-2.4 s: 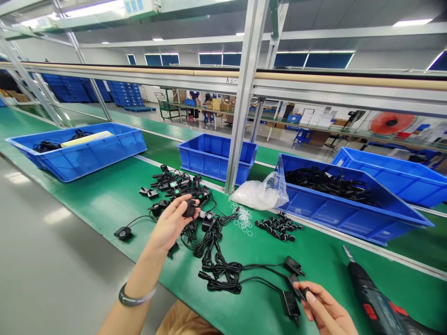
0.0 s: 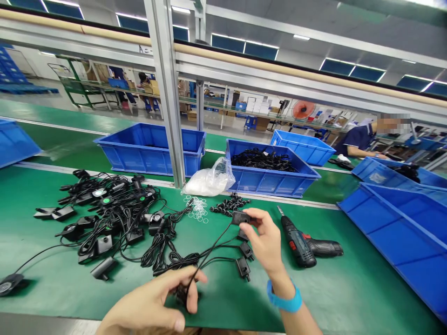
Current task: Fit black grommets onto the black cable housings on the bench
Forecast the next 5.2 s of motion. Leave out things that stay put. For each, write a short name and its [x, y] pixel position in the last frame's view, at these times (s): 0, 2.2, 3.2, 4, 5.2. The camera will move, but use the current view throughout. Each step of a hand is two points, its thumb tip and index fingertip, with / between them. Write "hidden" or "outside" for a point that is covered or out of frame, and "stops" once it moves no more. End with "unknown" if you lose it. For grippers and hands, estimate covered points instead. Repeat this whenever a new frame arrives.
black cable housing: [241, 219] [241, 234] stops
black cable housing: hidden [122, 229] outside [212, 279] [209, 284]
black grommet: hidden hidden [256, 257] [224, 273] [218, 282]
left hand: [187, 321]/[205, 276] [105, 244]/[103, 239] outside [218, 297]/[218, 272] [215, 298]/[217, 275]

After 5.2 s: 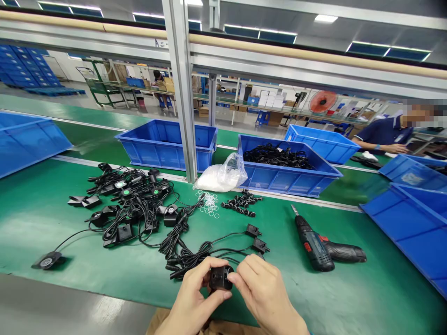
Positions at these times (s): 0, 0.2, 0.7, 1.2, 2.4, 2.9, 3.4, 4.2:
black cable housing: [220, 277] [218, 276] [221, 281] [219, 285] [246, 240] stops
black cable housing: [50, 261] [50, 261] [50, 261] [50, 261] [50, 261] [42, 267] outside [216, 272]
black grommet: hidden hidden hidden hidden hidden hidden [275, 230] [226, 271]
left hand: [226, 292]/[228, 270] [224, 291]/[226, 269] [225, 291]/[229, 270] [225, 298]/[226, 277] [190, 260]/[197, 247] [47, 269]/[39, 255] outside [214, 258]/[224, 256]
right hand: [233, 272]/[240, 286] [234, 277]/[233, 280] [230, 276]/[239, 286] [227, 288]/[231, 283] [254, 215]/[253, 212] unknown

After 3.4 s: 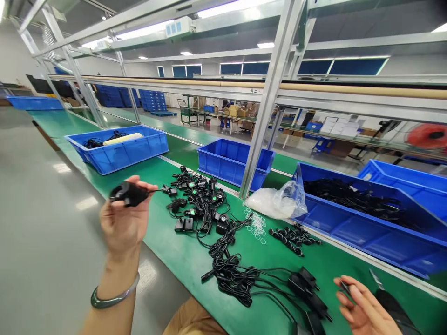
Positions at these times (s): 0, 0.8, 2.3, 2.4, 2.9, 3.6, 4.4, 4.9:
black cable housing: [131, 194] [279, 297] [329, 261] [320, 260] [297, 256] stops
black cable housing: [222, 227] [222, 227] [222, 227] [222, 227] [222, 227] [220, 216] [217, 202] [234, 208]
black grommet: [346, 288] [288, 303] hidden hidden hidden hidden hidden hidden
black grommet: hidden hidden hidden hidden hidden [321, 269] [323, 307] [314, 307]
left hand: [118, 200]/[134, 181] [272, 281]/[278, 286] [244, 320]/[257, 278] [239, 272]/[245, 251] [222, 253]/[226, 251] [226, 218]/[224, 216] [222, 208]/[222, 203] [243, 218]/[244, 207]
right hand: [350, 287]/[342, 279] [294, 308]/[290, 303] [322, 264]/[326, 258] [314, 264]/[317, 259] [307, 259]/[302, 251] [322, 275]/[323, 277] [325, 311]/[324, 311] [320, 312]/[315, 306]

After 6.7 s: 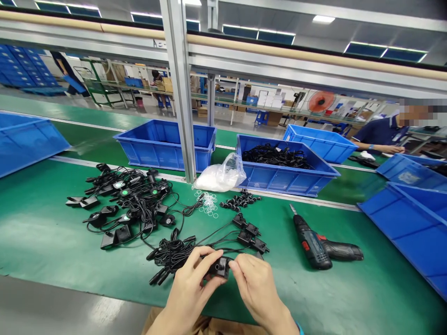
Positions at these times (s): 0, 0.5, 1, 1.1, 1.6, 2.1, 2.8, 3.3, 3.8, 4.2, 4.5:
black cable housing: [219, 266] [252, 239] [246, 228] [239, 226] stops
black cable housing: [168, 220] [168, 220] [168, 220] [168, 220] [168, 220] [161, 214] [212, 254] [214, 260] [217, 264] [217, 265] [215, 274]
black grommet: hidden hidden hidden hidden hidden [261, 230] [230, 253] [224, 260] hidden hidden hidden
left hand: [218, 272]/[223, 255] [181, 243]/[179, 244] [199, 278]/[215, 248] [203, 291]/[216, 248] [166, 243]/[172, 232] [169, 216]/[170, 203] [207, 245]/[216, 246] [209, 251]/[218, 252] [212, 257]/[221, 255] [214, 259]/[221, 257] [210, 284]/[215, 253]
right hand: [235, 262]/[238, 281] [251, 248]/[254, 234] [248, 228]/[246, 221] [248, 220]/[245, 216] [247, 213]/[242, 213] [263, 231]/[259, 228] [239, 256]/[233, 255] [233, 262]/[226, 260] [227, 265]/[237, 279] [233, 263]/[235, 278] [211, 298]/[213, 264]

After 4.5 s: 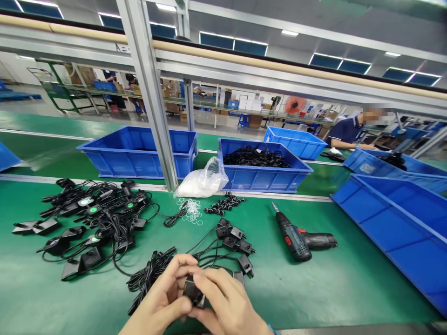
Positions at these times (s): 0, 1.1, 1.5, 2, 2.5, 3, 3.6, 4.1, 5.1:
black cable housing: [194, 289] [233, 264] [233, 264] [233, 264] [233, 264] hidden hidden hidden hidden
black cable housing: hidden hidden hidden hidden [149, 206] [197, 267] [199, 280] [200, 286] [204, 290]
black grommet: hidden hidden [241, 212] [256, 244] [240, 260] [210, 268] [221, 279] [207, 283] hidden
left hand: [189, 302]/[197, 265] [165, 282]/[172, 260] [144, 226]/[152, 222] [158, 194]/[154, 193] [128, 192]/[137, 182] [195, 303]/[195, 254] [210, 300]/[205, 279] [193, 295]/[211, 261] [191, 297]/[212, 267]
right hand: [190, 318]/[192, 279] [230, 211]/[228, 208] [236, 213]/[235, 211] [255, 245]/[252, 240] [241, 255]/[237, 255] [215, 266]/[211, 266] [226, 271]/[223, 271] [212, 282]/[205, 279] [204, 296]/[220, 297]

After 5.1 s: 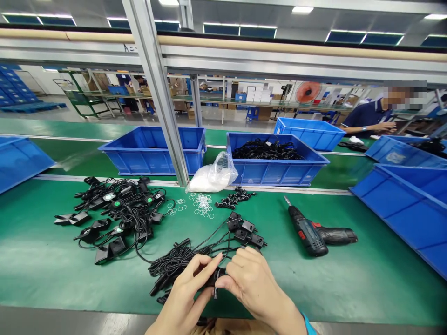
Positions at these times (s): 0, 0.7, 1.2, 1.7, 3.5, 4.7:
black cable housing: [217, 277] [215, 279] [215, 280] [228, 255] hidden hidden
black cable housing: [118, 246] [118, 246] [118, 246] [118, 246] [119, 250] [168, 257]
left hand: [206, 284]/[224, 256] [204, 284]/[221, 259] [203, 286]/[219, 262] [196, 306]/[206, 263] [117, 261]/[111, 241] [172, 271]/[175, 241]
right hand: [218, 283]/[233, 285] [217, 279]/[225, 283] [221, 276]/[226, 287] [237, 270]/[231, 248] unknown

